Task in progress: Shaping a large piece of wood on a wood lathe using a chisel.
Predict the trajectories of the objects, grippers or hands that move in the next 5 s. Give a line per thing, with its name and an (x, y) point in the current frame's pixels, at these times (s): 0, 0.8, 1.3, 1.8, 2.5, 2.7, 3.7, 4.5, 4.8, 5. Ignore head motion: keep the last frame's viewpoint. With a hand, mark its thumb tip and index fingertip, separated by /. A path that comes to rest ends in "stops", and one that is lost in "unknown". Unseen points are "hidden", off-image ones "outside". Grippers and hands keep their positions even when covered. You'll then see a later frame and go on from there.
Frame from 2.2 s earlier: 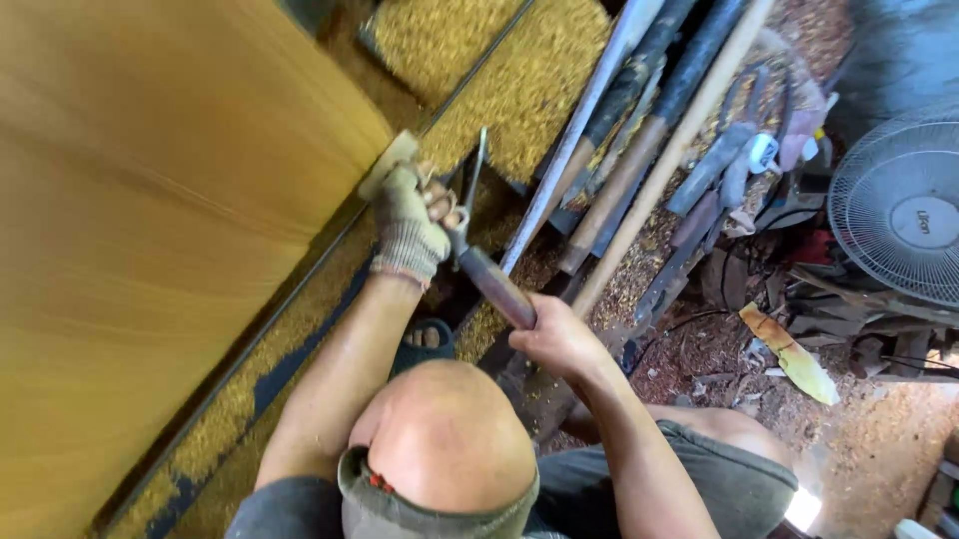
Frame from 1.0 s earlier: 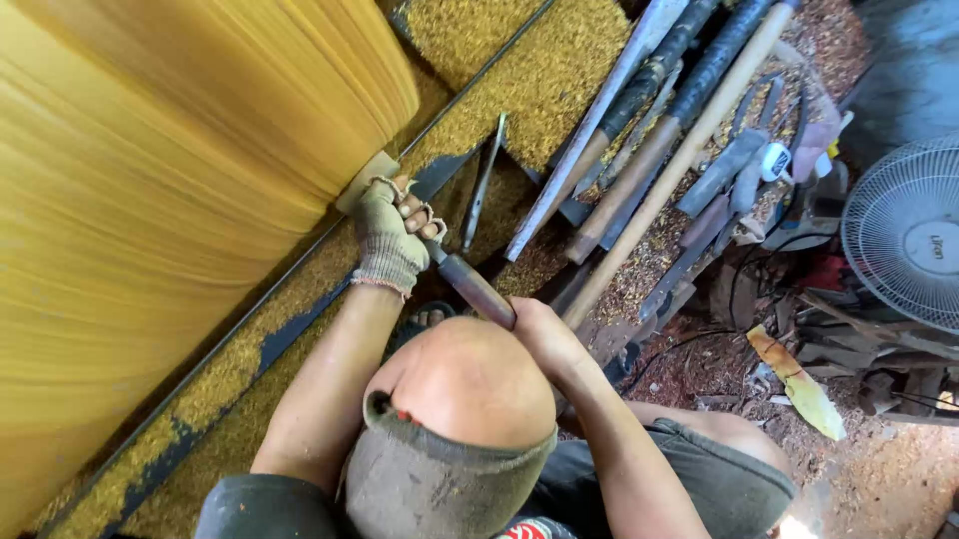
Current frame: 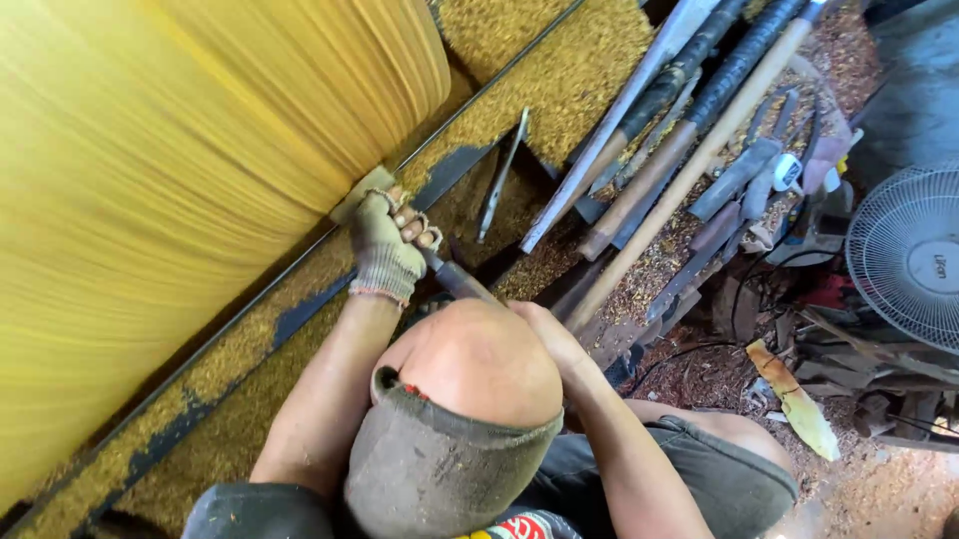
left hand: (387, 192)/(393, 200) (388, 195)/(389, 208) (390, 193)/(384, 215) (386, 205)/(388, 214) (386, 192)/(387, 210) (390, 190)/(392, 203) (386, 205)/(385, 216) stops

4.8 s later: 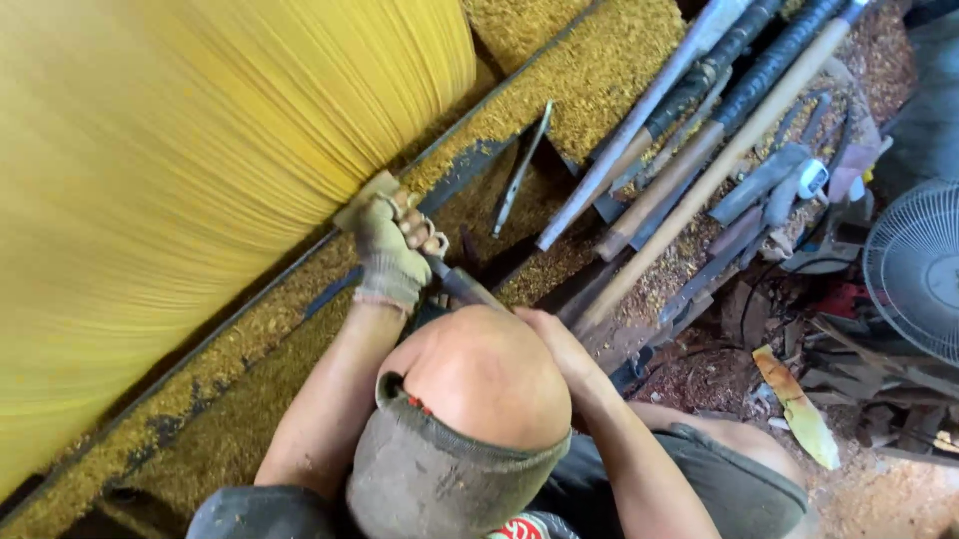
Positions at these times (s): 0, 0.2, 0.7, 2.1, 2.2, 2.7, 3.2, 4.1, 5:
wide flat chisel with wooden handle: (439, 268) (439, 277) (432, 275) (434, 276) (433, 275) (434, 280) (435, 284) (431, 278) (431, 287)
left hand: (388, 193)/(389, 216) (388, 202)/(392, 220) (391, 197)/(390, 216) (388, 203)/(389, 220) (390, 199)/(390, 219) (391, 210)/(394, 220) (395, 215)/(392, 229) (388, 213)/(388, 228) (387, 216)/(389, 226)
right hand: (507, 318)/(489, 329) (503, 329)/(483, 337) (502, 324)/(483, 333) (507, 323)/(493, 334) (509, 320)/(497, 332) (500, 331)/(490, 339) (489, 342)/(469, 340) (493, 337)/(478, 340) (495, 337)/(476, 344)

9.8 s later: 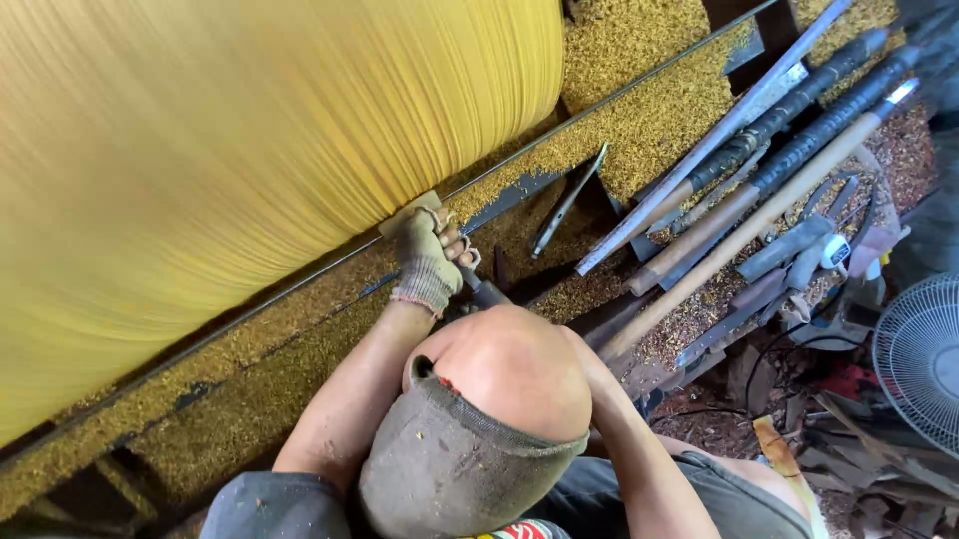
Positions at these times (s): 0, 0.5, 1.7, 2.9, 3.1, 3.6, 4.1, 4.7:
wide flat chisel with wooden handle: (470, 279) (462, 286) (464, 333) (492, 300) (489, 313) (472, 306) (477, 303) (486, 307)
left hand: (436, 218)/(434, 228) (416, 212)/(420, 238) (425, 249)/(429, 272) (475, 223)/(490, 249) (462, 225)/(471, 245) (440, 226)/(441, 240) (446, 228)/(444, 243) (460, 227)/(456, 237)

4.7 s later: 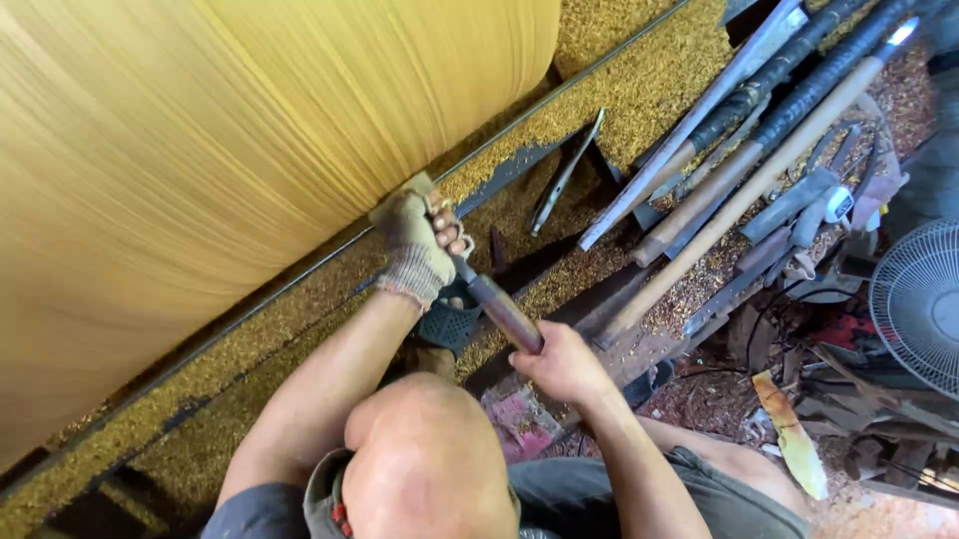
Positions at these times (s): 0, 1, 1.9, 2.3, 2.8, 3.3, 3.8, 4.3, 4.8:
wide flat chisel with wooden handle: (465, 271) (478, 252) (460, 270) (454, 265) (455, 268) (460, 264) (451, 269) (454, 267) (460, 264)
left hand: (435, 189)/(432, 200) (448, 173)/(452, 182) (419, 191)/(423, 203) (413, 192)/(415, 208) (416, 194)/(416, 208) (424, 192)/(423, 202) (406, 199)/(410, 220) (406, 194)/(410, 217) (421, 192)/(415, 215)

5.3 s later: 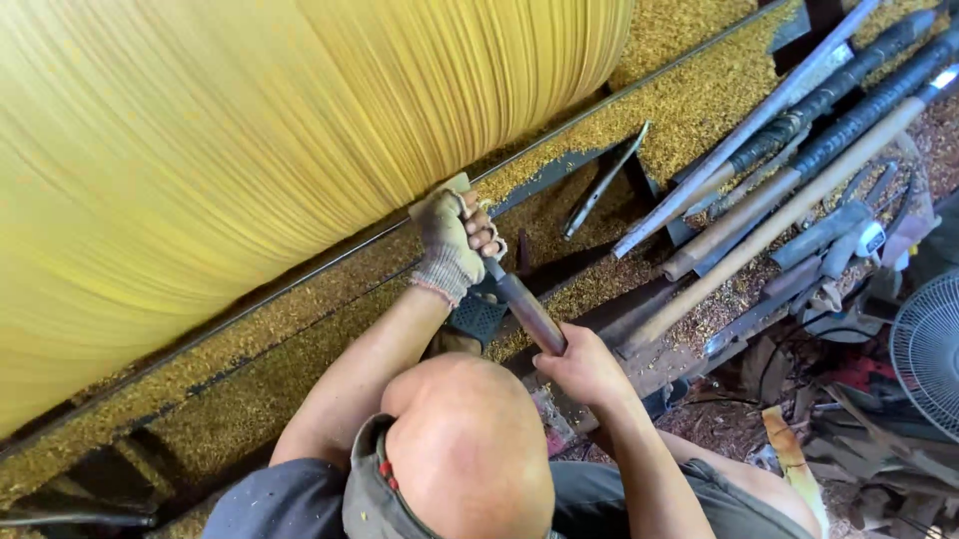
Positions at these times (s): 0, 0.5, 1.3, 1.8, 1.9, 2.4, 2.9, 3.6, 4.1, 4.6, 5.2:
wide flat chisel with wooden handle: (494, 269) (486, 272) (475, 277) (477, 277) (473, 284) stops
left hand: (465, 199)/(458, 215) (452, 205)/(449, 221) (437, 205)/(438, 230) (433, 206)/(437, 226) (438, 205)/(438, 223) (433, 206)/(437, 227) (437, 214)/(435, 228) (440, 202)/(450, 223) (443, 210)/(441, 224) stops

